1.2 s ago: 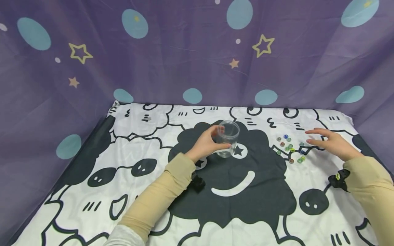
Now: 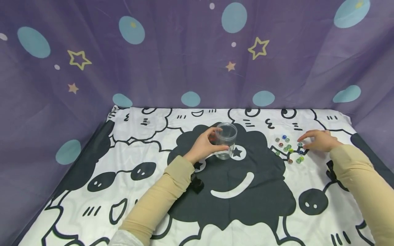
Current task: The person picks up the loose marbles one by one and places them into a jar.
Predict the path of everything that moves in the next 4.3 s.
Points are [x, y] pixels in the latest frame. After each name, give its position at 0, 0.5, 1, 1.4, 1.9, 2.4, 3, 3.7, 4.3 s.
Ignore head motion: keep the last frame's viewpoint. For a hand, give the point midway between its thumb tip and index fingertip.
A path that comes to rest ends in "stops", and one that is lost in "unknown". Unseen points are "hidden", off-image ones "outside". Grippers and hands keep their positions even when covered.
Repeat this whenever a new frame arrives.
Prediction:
clear teal glass marble: [300, 144] [300, 144] [300, 144] [298, 144] [298, 144] [298, 144] [296, 137] [282, 128] [264, 121]
right hand: [297, 145] [297, 145] [296, 146] [296, 146] [295, 146] [295, 145] [290, 138] [277, 130] [260, 124]

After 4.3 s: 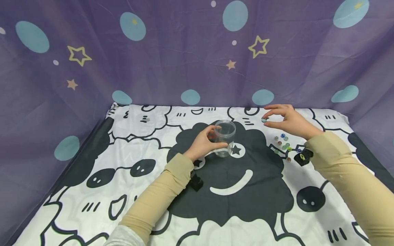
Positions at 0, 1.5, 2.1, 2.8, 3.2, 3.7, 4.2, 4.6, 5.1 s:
right hand: [259, 123] [241, 123] [259, 125] [283, 127] [293, 130] [297, 140] [296, 149] [295, 151] [295, 152]

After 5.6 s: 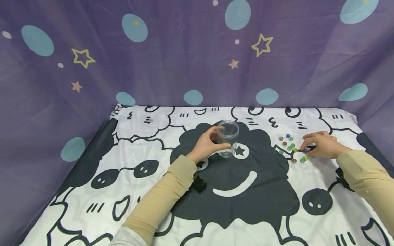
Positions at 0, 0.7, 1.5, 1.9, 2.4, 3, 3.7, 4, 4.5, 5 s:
blue glass marble: [305, 150] [305, 150] [298, 146] [287, 141] [274, 139] [265, 136] [255, 128] [251, 125] [241, 120] [235, 123]
right hand: [300, 154] [299, 153] [293, 147] [280, 143] [268, 142] [259, 139] [250, 131] [246, 128] [237, 123] [231, 125]

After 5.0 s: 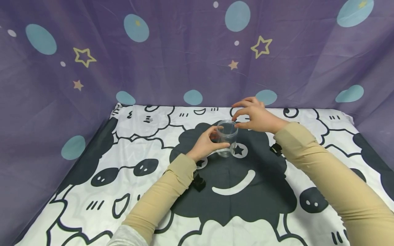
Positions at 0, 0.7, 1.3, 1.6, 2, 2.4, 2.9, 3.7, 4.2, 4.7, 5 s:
right hand: [230, 124] [242, 128] [255, 131] [266, 130] [278, 128] [290, 131] [296, 140] [299, 155] [297, 158] stops

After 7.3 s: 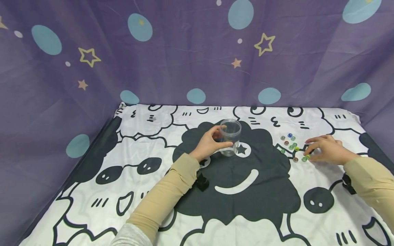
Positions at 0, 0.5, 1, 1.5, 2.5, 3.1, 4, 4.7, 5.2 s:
yellow-green glass marble: [308, 156] [308, 154] [307, 150] [301, 148] [281, 144] [268, 141] [255, 127] [243, 123] hidden
right hand: [302, 159] [303, 157] [301, 153] [295, 150] [275, 146] [263, 143] [250, 130] [238, 126] [235, 125]

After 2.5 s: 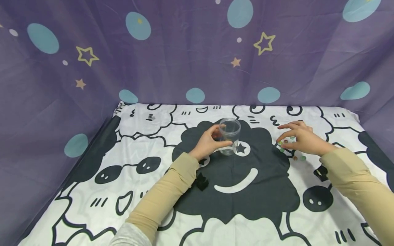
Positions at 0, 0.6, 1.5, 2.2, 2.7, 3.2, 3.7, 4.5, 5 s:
yellow-green glass marble: [280, 143] [268, 140] [254, 126] [242, 122] hidden hidden hidden hidden hidden
right hand: [275, 145] [262, 142] [249, 129] [237, 125] [234, 124] [246, 127] [259, 130] [275, 134] [286, 138]

